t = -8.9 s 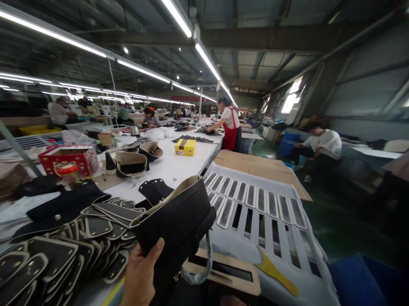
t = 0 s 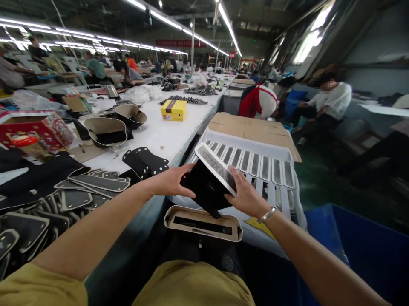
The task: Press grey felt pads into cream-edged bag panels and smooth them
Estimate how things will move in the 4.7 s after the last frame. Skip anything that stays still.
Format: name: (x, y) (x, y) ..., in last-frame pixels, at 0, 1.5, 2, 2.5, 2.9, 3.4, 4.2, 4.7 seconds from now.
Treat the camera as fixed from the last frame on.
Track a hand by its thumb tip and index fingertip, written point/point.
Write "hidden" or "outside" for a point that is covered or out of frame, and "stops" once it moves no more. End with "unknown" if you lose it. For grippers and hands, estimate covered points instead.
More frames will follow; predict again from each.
black bag with cream lining: (202, 238) hidden hidden (185, 214) (194, 233) (195, 238) (195, 236) (196, 240)
cream-edged grey felt pad: (217, 168) (201, 213) (204, 218) (203, 226) (200, 216) (200, 218) stops
right hand: (225, 195)/(229, 167) (226, 224)/(215, 203) (232, 227)/(214, 207) (234, 229)/(208, 214) (230, 229)/(208, 210) (219, 231)/(206, 209) (223, 231)/(206, 211) (217, 234)/(205, 210)

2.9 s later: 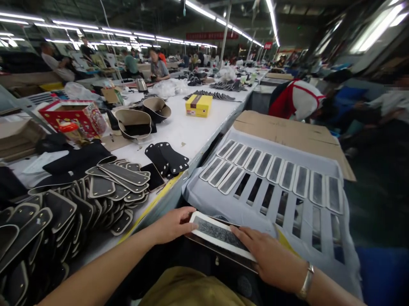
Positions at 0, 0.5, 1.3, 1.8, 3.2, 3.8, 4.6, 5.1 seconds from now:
black bag with cream lining: (214, 257) (213, 259) (215, 258) (214, 262) (214, 265) (210, 261) (212, 265) (211, 224)
cream-edged grey felt pad: (222, 235) (221, 236) (218, 236) (219, 236) (218, 236) (213, 235) (215, 241) (218, 237)
left hand: (195, 225)/(199, 214) (194, 230)/(197, 206) (191, 247)/(199, 218) (192, 233)/(196, 233) (193, 257)/(195, 254) (185, 249)/(192, 245) (188, 249)/(189, 249) (213, 250)/(215, 250)
right hand: (259, 260)/(231, 228) (244, 258)/(229, 226) (249, 260)/(228, 228) (240, 261)/(228, 226) (243, 259)/(227, 235) (237, 262)/(223, 236) (240, 264)/(224, 236) (240, 267)/(228, 238)

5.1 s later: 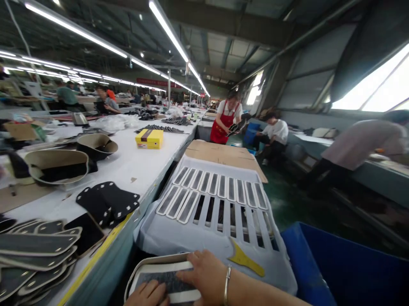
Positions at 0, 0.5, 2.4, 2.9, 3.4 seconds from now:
black bag with cream lining: (160, 268) outside outside stops
cream-edged grey felt pad: (167, 282) (177, 283) (175, 283) (174, 285) (174, 286)
left hand: (163, 304)/(165, 302) outside/(180, 302) outside/(204, 303) unknown
right hand: outside/(178, 277) (214, 282)/(205, 260) (212, 273)/(203, 253) (236, 244)/(231, 238) (200, 274)/(193, 290)

